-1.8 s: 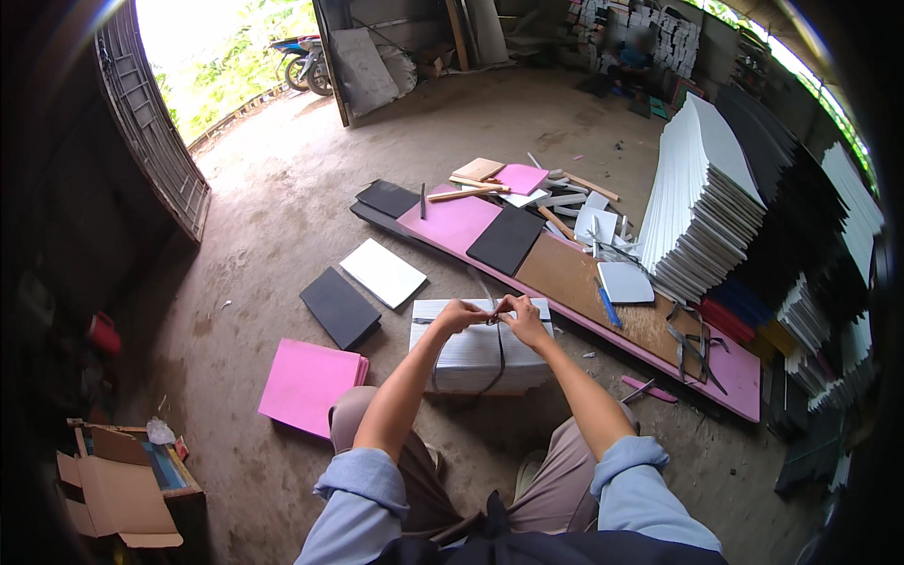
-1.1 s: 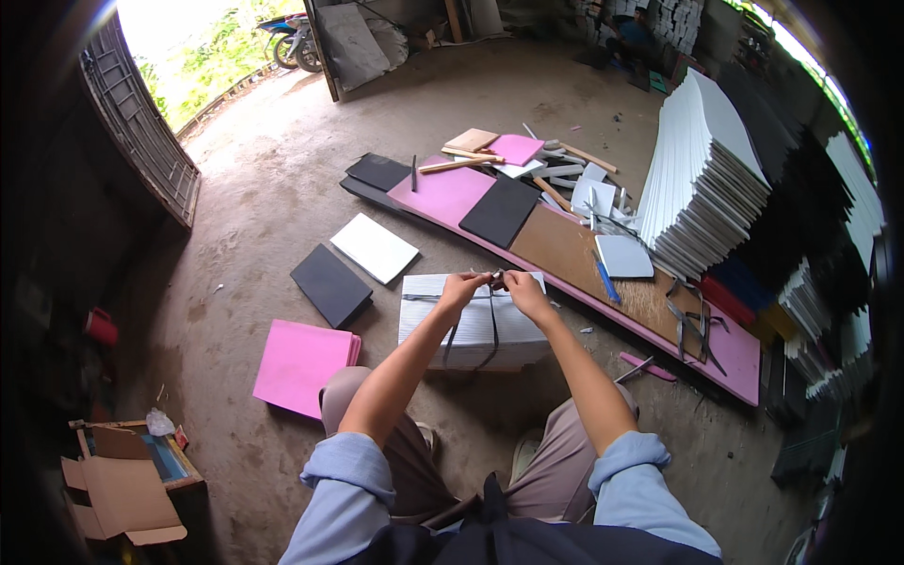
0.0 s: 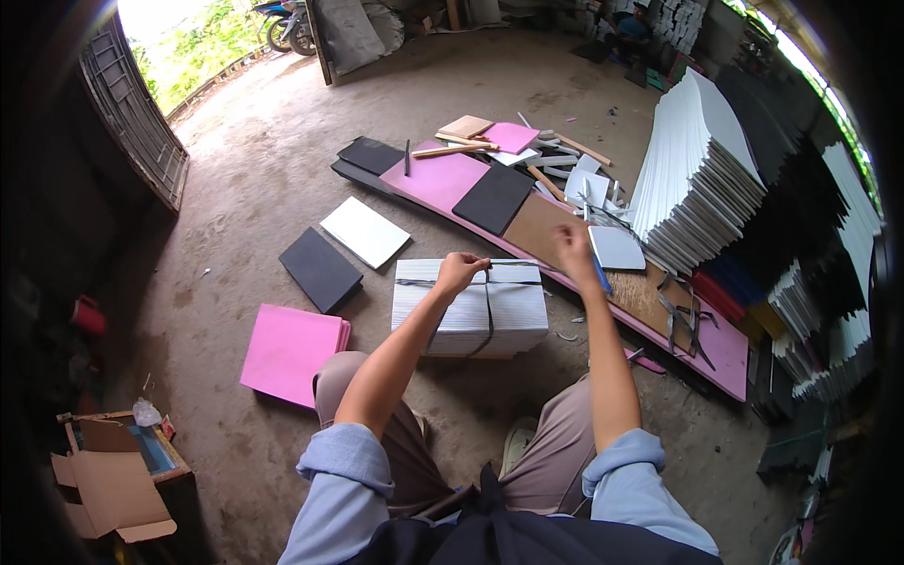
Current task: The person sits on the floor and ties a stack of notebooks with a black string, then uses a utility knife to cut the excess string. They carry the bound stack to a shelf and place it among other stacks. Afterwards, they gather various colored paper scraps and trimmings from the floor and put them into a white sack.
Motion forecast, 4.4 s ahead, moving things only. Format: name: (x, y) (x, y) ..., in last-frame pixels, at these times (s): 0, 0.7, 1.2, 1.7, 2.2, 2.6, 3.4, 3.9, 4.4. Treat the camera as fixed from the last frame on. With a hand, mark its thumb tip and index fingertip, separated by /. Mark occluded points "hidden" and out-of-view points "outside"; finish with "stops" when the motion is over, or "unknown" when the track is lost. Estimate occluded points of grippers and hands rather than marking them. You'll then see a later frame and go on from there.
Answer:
black binding string: (489, 274) (480, 282) (486, 289) (483, 291) (469, 297) (477, 296) (486, 292) stops
blue utility knife: (602, 274) (602, 274) (602, 274) (602, 274) (602, 274) (602, 274) (592, 261) (581, 267) (511, 257)
left hand: (484, 261)/(480, 265) (470, 285)/(460, 291) (472, 323)/(466, 322) (473, 306)/(465, 310) (523, 274)/(520, 269) (575, 304)/(575, 273) (542, 293)/(534, 279) (539, 279)/(534, 269) (463, 314)/(447, 313)
right hand: (551, 236)/(556, 232) (492, 264)/(504, 264) (500, 266)/(510, 269) (512, 263)/(524, 261) (552, 258)/(559, 266) (608, 272)/(608, 281) (587, 285)/(591, 275) (576, 277)/(584, 271) (495, 258)/(499, 269)

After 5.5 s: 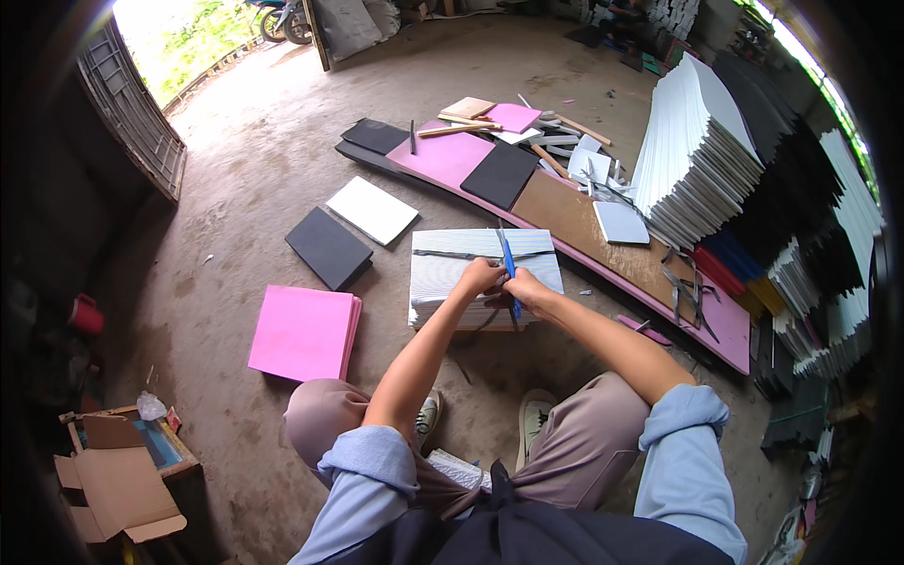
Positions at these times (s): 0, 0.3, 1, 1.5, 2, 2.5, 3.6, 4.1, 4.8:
blue utility knife: (508, 261) (511, 268) (517, 277) (495, 296) (500, 285) (633, 217) (730, 236) (646, 242) (632, 251)
short length of black string: hidden hidden hidden hidden hidden (593, 230) (654, 223) (618, 209) (611, 216)
left hand: (508, 264)/(498, 276) (489, 258)/(482, 263) (482, 269)/(477, 275) (476, 277)/(472, 281) (475, 259)/(473, 265) (608, 239)/(609, 236) (610, 204)/(607, 205) (595, 232)/(590, 218) (552, 234)/(553, 220)
right hand: (499, 284)/(496, 279) (508, 286)/(510, 284) (524, 295)/(534, 296) (502, 310)/(514, 311) (501, 297)/(508, 300) (606, 225)/(615, 226) (708, 239)/(715, 242) (638, 246)/(644, 249) (609, 245)/(609, 241)

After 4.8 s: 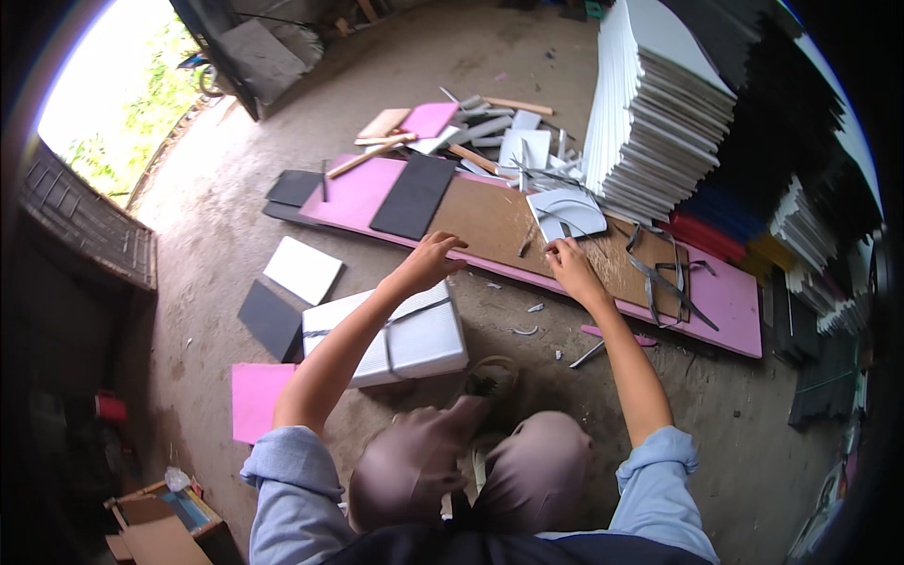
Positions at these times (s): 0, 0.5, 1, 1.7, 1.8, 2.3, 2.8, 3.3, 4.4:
blue utility knife: (595, 245) (580, 260) (580, 260) (580, 260) (580, 260) (580, 260) (580, 260) (580, 260) hidden
left hand: (464, 266)/(465, 245) (352, 320)/(349, 304) (368, 329)/(362, 310) (333, 322)/(305, 315) (338, 324)/(322, 317) (352, 331)/(334, 315) (368, 329)/(354, 318) (362, 329)/(355, 328) unknown
right hand: (548, 256)/(550, 249) (408, 306)/(411, 284) (411, 316)/(408, 300) (441, 281)/(465, 259) (444, 284)/(472, 265) (402, 302)/(407, 275) (393, 324)/(385, 308) (380, 329)/(383, 320) unknown

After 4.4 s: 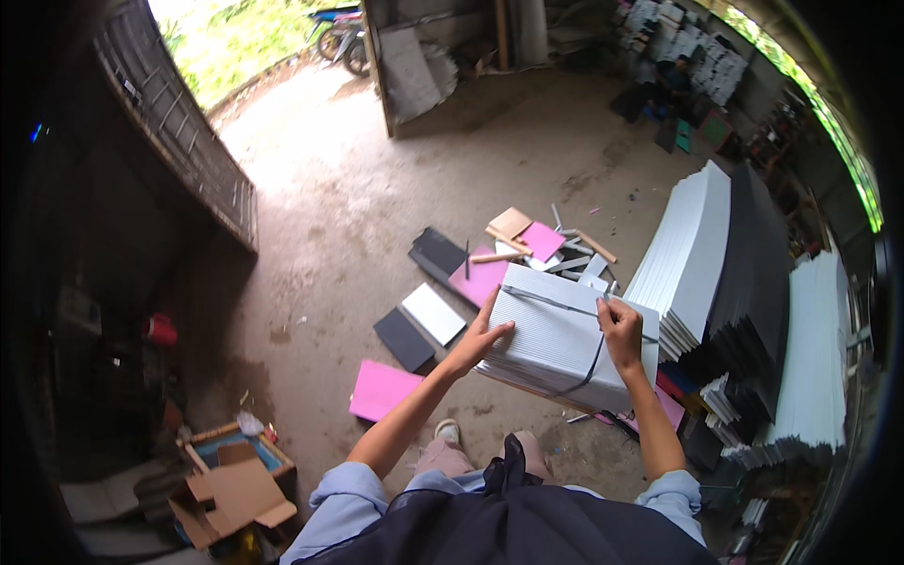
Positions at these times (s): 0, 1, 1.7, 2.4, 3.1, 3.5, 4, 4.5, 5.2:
stack of white notebooks: (568, 336) (569, 130) (506, 62) (568, 47) (574, 21) (578, 25) (594, 25) (604, 25) (615, 19)
black binding string: (603, 316) (583, 122) (520, 58) (572, 43) (579, 20) (583, 24) (598, 24) (608, 24) (618, 18)
left hand: (511, 327)/(495, 288) (533, 148)/(497, 120) (489, 65)/(477, 51) (553, 41)/(551, 38) (570, 19)/(566, 18) (578, 21)/(575, 20) (591, 23)/(589, 20) (603, 25)/(596, 21) (612, 19)/(608, 15)
right hand: (597, 304)/(602, 322) (564, 112)/(570, 123) (515, 58)/(516, 65) (569, 41)/(568, 48) (579, 20)/(583, 19) (583, 25)/(584, 27) (597, 22)/(597, 25) (608, 21)/(607, 22) (617, 18)/(617, 19)

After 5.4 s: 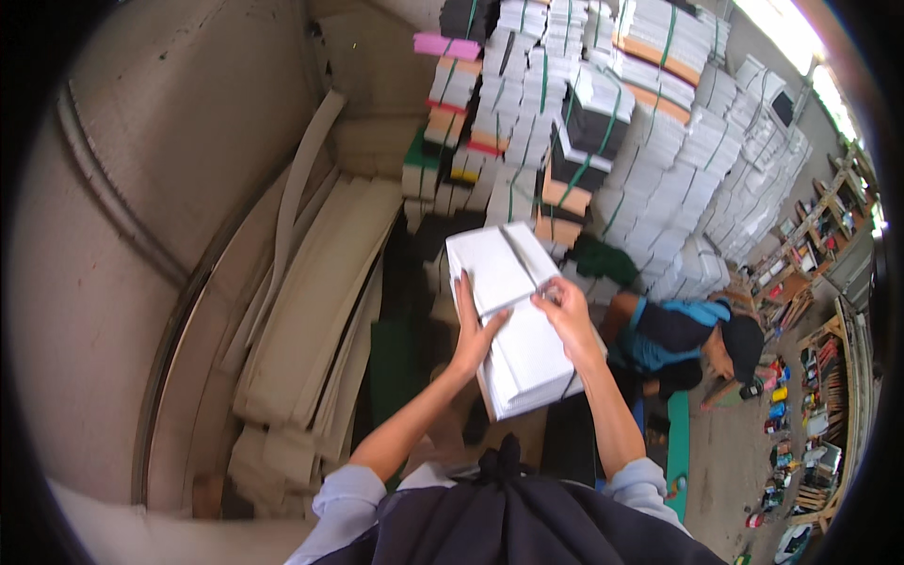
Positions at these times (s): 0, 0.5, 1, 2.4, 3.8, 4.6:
stack of white notebooks: (523, 318) (514, 166) (529, 137) (531, 145) hidden hidden
black binding string: (538, 291) (531, 153) (540, 131) (540, 141) hidden hidden
left hand: (504, 310)/(461, 268) (506, 165)/(474, 150) (519, 135)/(507, 121) (526, 144)/(511, 130) (356, 412)/(351, 411) (433, 557)/(429, 557)
right hand: (533, 294)/(539, 290) (524, 147)/(529, 149) (537, 127)/(538, 130) (531, 142)/(539, 133) (424, 323)/(422, 324) (346, 525)/(352, 524)

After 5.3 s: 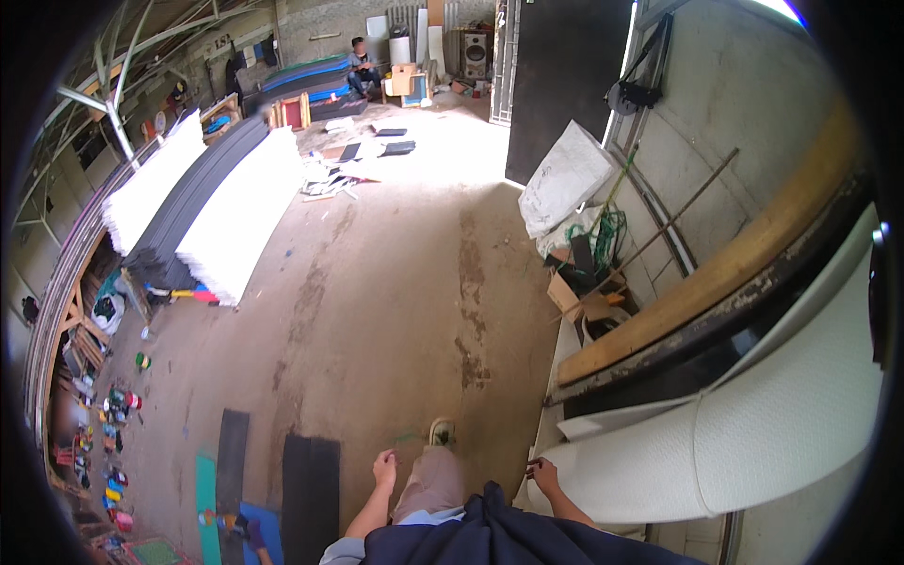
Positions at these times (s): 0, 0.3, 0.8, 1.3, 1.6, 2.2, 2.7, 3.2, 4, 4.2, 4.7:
white woven sack: (565, 179) (565, 179) (565, 179) (565, 179) (565, 179) (578, 177) (575, 159) (518, 139) (344, 144) (320, 147) (287, 163)
left hand: (394, 454)/(396, 450) (419, 383)/(421, 381) (458, 276)/(459, 278) (497, 198)/(497, 202) (539, 162)/(540, 163) (551, 152)/(552, 151) (538, 122)/(537, 124) (497, 112)/(496, 120) (350, 115)/(352, 117) (319, 117)/(319, 119) (273, 133)/(276, 133)
right hand: (536, 467)/(531, 465) (543, 405)/(539, 405) (549, 326)/(546, 327) (567, 225)/(564, 227) (577, 190)/(576, 192) (598, 165)/(606, 160) (559, 135)/(555, 132) (506, 113)/(499, 113) (374, 105)/(370, 105) (345, 107)/(343, 107) (294, 118)/(293, 118)

